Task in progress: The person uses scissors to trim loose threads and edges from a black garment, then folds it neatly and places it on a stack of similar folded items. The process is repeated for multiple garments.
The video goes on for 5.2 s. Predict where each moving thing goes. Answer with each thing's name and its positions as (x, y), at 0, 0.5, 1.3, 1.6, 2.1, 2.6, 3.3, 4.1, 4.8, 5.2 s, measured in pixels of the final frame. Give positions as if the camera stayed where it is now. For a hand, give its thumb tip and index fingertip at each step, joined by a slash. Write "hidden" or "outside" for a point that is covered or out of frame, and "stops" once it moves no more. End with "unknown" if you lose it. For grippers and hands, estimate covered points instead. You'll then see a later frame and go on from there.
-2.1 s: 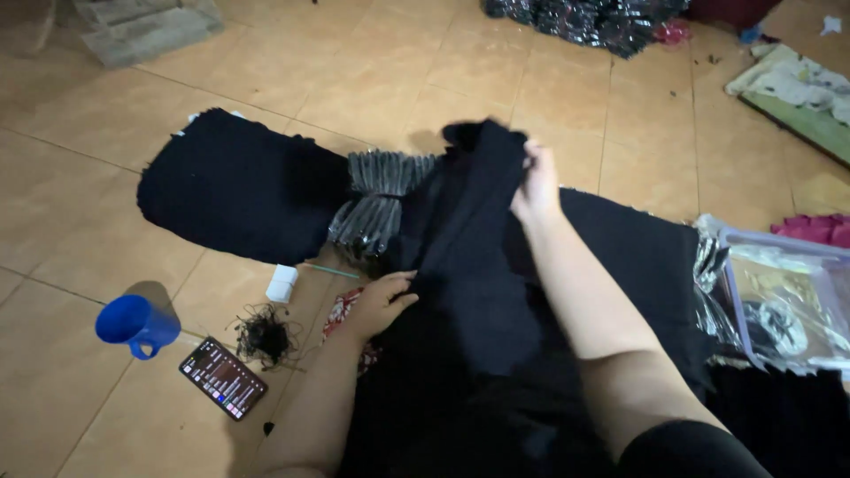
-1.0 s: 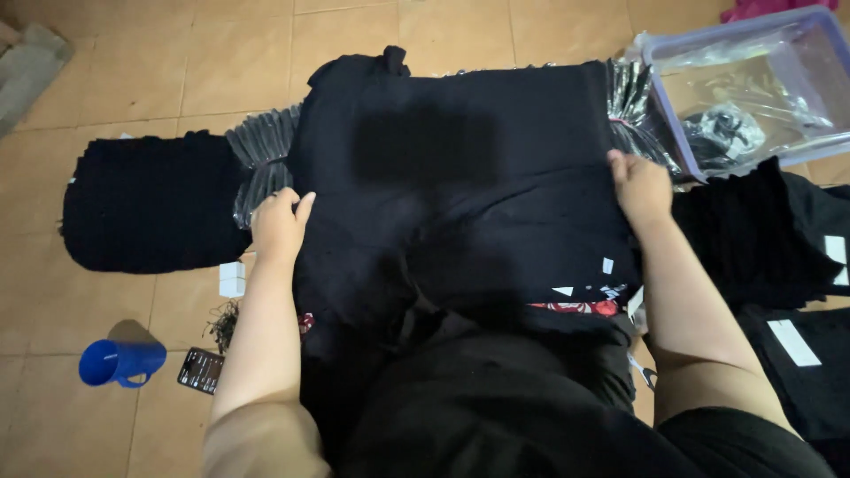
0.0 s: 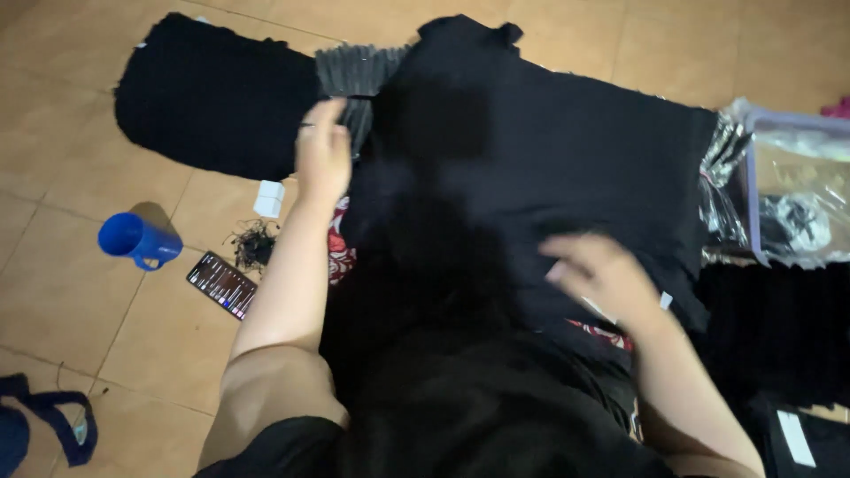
black garment: (485, 232) (492, 259) (530, 252) (538, 244) (538, 240) (547, 237) (552, 238) (550, 241) (530, 236) (532, 239)
left hand: (339, 124)/(345, 100) (413, 204)/(418, 221) (439, 198)/(431, 200) (446, 190)/(436, 193) (512, 204)/(537, 176) (521, 262)/(545, 197) (523, 260)/(543, 199) (522, 258)/(542, 201) (521, 258)/(539, 201) (530, 216)/(548, 184)
right hand: (550, 272)/(544, 248) (496, 340)/(489, 319) (682, 228)/(676, 239) (693, 216)/(700, 221) (671, 224)/(703, 204) (651, 233)/(692, 218) (721, 231)/(720, 223) (677, 239)/(699, 224) (603, 232)/(630, 201) (647, 262)/(668, 246)

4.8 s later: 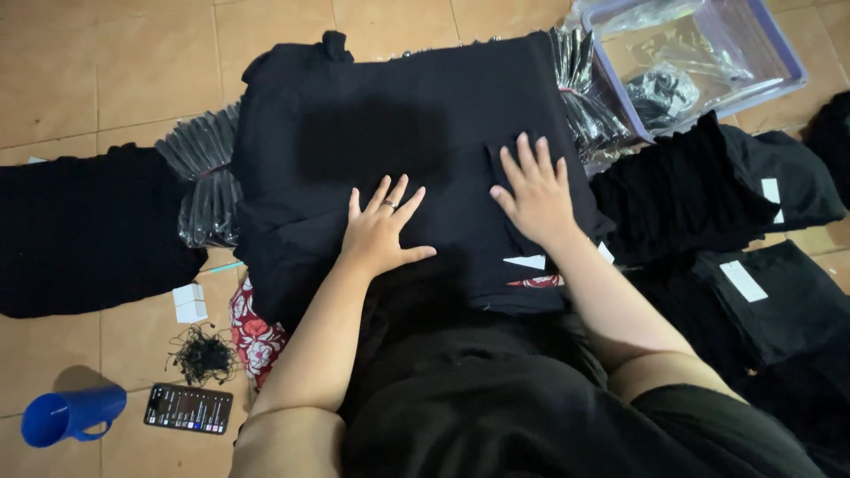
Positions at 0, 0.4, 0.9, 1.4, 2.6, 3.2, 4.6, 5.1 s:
black garment: (432, 226) (433, 228) (441, 220) (345, 260) (424, 226) (421, 230) (426, 227) (422, 219)
white hang tag: (606, 254) (606, 254) (455, 296) (330, 331) (380, 312) (362, 296) (370, 154) (370, 153)
left hand: (432, 251)/(423, 190) (417, 211)/(417, 175) (458, 193)/(447, 178) (291, 245)/(269, 223) (425, 227)/(403, 180) (368, 219)/(312, 192) (347, 272)/(371, 271) (387, 221)/(353, 186)
right hand: (493, 191)/(503, 151) (542, 199)/(556, 174) (461, 275)/(436, 247) (436, 229)/(425, 219) (418, 202)/(414, 169) (475, 183)/(496, 149) (527, 217)/(510, 234) (435, 209)/(432, 174)

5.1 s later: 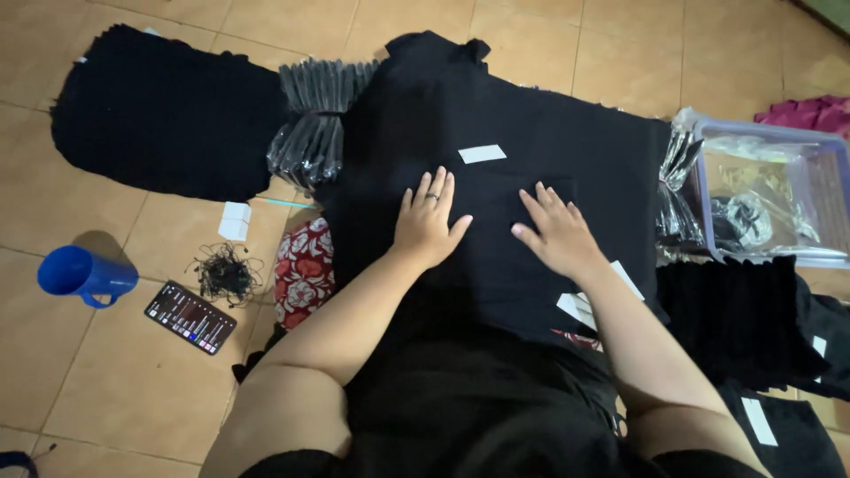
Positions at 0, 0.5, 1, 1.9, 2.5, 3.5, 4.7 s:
black garment: (498, 232) (484, 233) (498, 239) (495, 238) (547, 249) (799, 463) (747, 421)
white hang tag: (482, 154) (498, 144) (469, 206) (462, 199) hidden (753, 414) (774, 408)
left hand: (467, 221)/(451, 177) (456, 197)/(442, 160) (442, 192)/(415, 154) (457, 213)/(435, 192) (506, 228)/(514, 196) (454, 181)/(466, 178) (464, 213)/(474, 195)
right hand: (515, 229)/(522, 196) (504, 149)/(501, 141) (472, 224)/(470, 217) (474, 233)/(470, 226) (514, 251)/(519, 233) (737, 431)/(759, 414) (806, 437)/outside

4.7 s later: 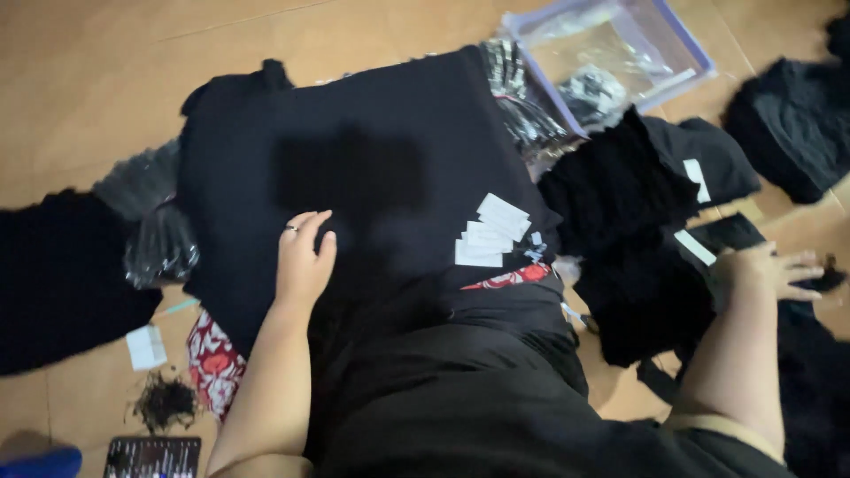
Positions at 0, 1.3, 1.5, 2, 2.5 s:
black garment: hidden (358, 280) (355, 289) (345, 293) (351, 288)
left hand: (328, 233)/(329, 212) (232, 322)/(230, 323) (254, 323)/(242, 331) (207, 324)/(206, 311) (266, 352)/(265, 337)
right hand: (727, 254)/(771, 245) (391, 290)/(376, 251) (395, 284)/(377, 251) (384, 292)/(373, 252) (367, 292)/(377, 249)

